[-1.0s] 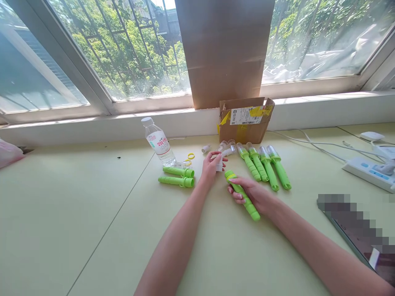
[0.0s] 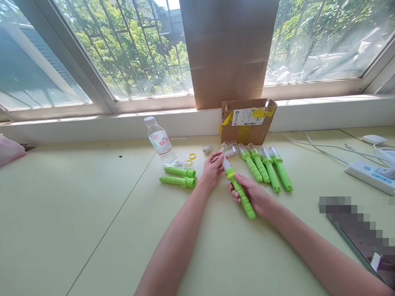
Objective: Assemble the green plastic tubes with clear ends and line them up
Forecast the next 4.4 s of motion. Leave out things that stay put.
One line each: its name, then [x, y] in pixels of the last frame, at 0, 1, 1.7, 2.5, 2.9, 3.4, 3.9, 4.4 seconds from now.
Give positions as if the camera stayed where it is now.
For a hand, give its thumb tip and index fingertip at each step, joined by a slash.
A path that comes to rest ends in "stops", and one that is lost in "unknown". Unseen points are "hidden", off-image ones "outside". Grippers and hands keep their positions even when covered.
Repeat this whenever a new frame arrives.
left hand: [225, 156]/[222, 154] [229, 159]/[227, 156] [233, 163]/[236, 156] [224, 161]/[223, 156] [229, 162]/[222, 151] [231, 160]/[224, 151] [227, 159]/[221, 152] [213, 151]/[211, 148]
right hand: [234, 175]/[230, 178] [235, 174]/[231, 177] [238, 174]/[232, 172] stops

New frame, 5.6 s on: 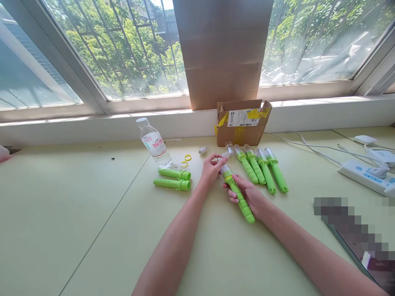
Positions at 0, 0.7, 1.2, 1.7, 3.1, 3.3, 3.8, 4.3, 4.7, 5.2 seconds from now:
green plastic tube: [239, 198] [239, 194] [237, 192] [236, 189] [234, 186] stops
small white insert: [223, 168] [225, 163] [224, 161] [223, 160] [221, 158] stops
clear plastic cap: [220, 162] [224, 159] [223, 158] [222, 156] [220, 155] stops
left hand: [229, 158]/[224, 161] [227, 160]/[227, 156] [226, 160]/[224, 154] [225, 159]/[223, 154] [222, 157]/[219, 153] [222, 157]/[219, 152] [222, 156]/[219, 152] [222, 157]/[220, 151] [224, 157]/[222, 154] [223, 158]/[223, 152]

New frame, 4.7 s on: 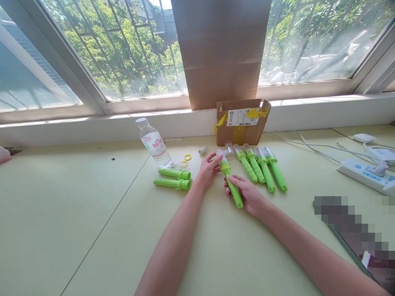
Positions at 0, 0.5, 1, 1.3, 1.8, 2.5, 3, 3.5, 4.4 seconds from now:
green plastic tube: [232, 184] [235, 184] [230, 177] [233, 175] [231, 177] [223, 182] [229, 180] [224, 183] [226, 183]
small white insert: [222, 157] [220, 157] [215, 160] [215, 161] [214, 164] [208, 168] stops
clear plastic cap: [220, 154] [218, 154] [213, 157] [213, 159] [211, 161] [207, 166] stops
left hand: [224, 156]/[223, 154] [223, 157]/[223, 152] [218, 154]/[218, 152] [219, 156]/[216, 153] [218, 158]/[214, 154] [206, 147]/[206, 161] [203, 147]/[207, 160] stops
right hand: [229, 177]/[228, 181] [231, 175]/[227, 181] [226, 182]/[227, 174] [233, 178]/[233, 169] [231, 178]/[228, 175] [223, 185]/[221, 185] [228, 184]/[228, 179] [225, 187]/[227, 192] [225, 187]/[226, 188]

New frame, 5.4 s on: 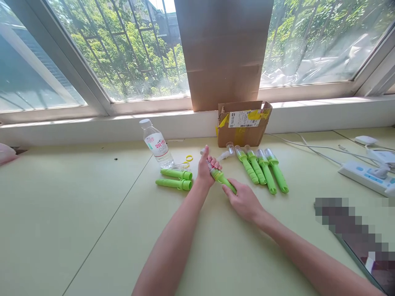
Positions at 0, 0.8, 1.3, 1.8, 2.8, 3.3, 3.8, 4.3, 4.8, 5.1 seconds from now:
green plastic tube: [226, 183] [227, 183] [231, 179] [231, 183] [227, 188] [227, 189] [232, 182] [229, 186] [231, 182] [238, 174]
small white insert: [210, 168] [212, 171] [212, 168] [213, 168] [214, 170] [214, 167] [216, 163] [218, 159] [219, 156] [232, 152]
clear plastic cap: [209, 165] [210, 168] [210, 166] [211, 166] [213, 167] [213, 163] [215, 159] [216, 156] [218, 153] [231, 149]
left hand: [207, 145]/[209, 162] [206, 146]/[207, 163] [204, 148]/[209, 162] [212, 148]/[212, 164] [215, 145]/[213, 163] [210, 144]/[213, 162] [219, 146]/[217, 158] [221, 150]/[214, 163] [208, 147]/[218, 157] [222, 162]/[221, 157]
right hand: [224, 185]/[227, 191] [225, 187]/[228, 193] [230, 183]/[230, 182] [230, 187]/[234, 192] [223, 203]/[230, 199] [222, 200]/[230, 199] [230, 186]/[235, 191] [227, 195]/[234, 194] [230, 189]/[227, 177] [236, 182]/[239, 167]

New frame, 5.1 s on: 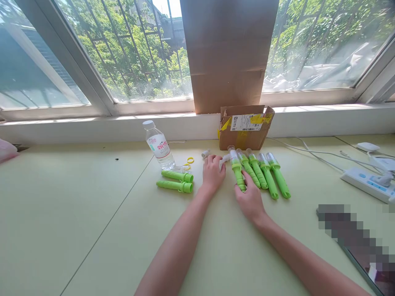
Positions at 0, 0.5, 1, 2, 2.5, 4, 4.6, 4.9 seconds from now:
green plastic tube: [239, 178] [240, 177] [241, 176] [236, 171] [234, 164] [234, 170] stops
small white insert: [225, 159] [223, 157] [222, 158] [218, 156] [215, 157] [211, 162] [216, 162] [220, 163]
clear plastic cap: [232, 152] [232, 152] [232, 152] [232, 152] [232, 152] [219, 151] [212, 152] [211, 151]
left hand: [223, 164]/[222, 160] [227, 170]/[225, 161] [227, 170]/[225, 163] [226, 169]/[223, 164] [225, 169]/[221, 164] [216, 171]/[215, 166] [216, 176]/[213, 160] [209, 169]/[208, 163]
right hand: [237, 185]/[241, 171] [238, 184]/[243, 170] [238, 181]/[240, 170] [236, 180]/[236, 170] [235, 178]/[235, 169] [224, 186]/[219, 178] [224, 186]/[219, 181] [223, 187]/[221, 187]

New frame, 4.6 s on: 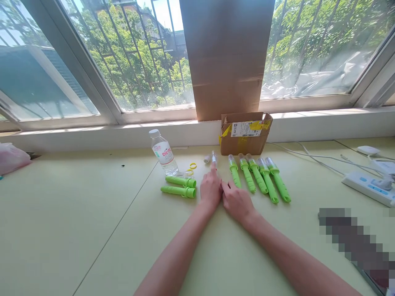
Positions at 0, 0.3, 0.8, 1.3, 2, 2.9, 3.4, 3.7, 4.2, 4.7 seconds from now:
green plastic tube: [179, 191] [179, 191] [179, 191] [167, 191] [223, 184] [224, 181] [226, 179] [231, 177] [225, 190] [225, 193]
yellow ring: [190, 172] [190, 172] [190, 172] [190, 172] hidden hidden hidden [215, 185] stops
left hand: [218, 181]/[215, 165] [211, 175]/[210, 168] [202, 179]/[198, 175] [195, 191]/[190, 195] [209, 159]/[208, 168] [192, 173]/[194, 171] [206, 175]/[210, 173] [215, 187]/[214, 186] [211, 183]/[207, 177] [214, 185]/[214, 186]
right hand: [226, 191]/[222, 186] [225, 192]/[223, 192] [224, 191]/[224, 193] [223, 192]/[223, 195] [219, 195]/[219, 195] [221, 193]/[220, 191] [222, 192]/[220, 190] [226, 188]/[226, 187] [230, 202]/[227, 200] [236, 205]/[228, 196]

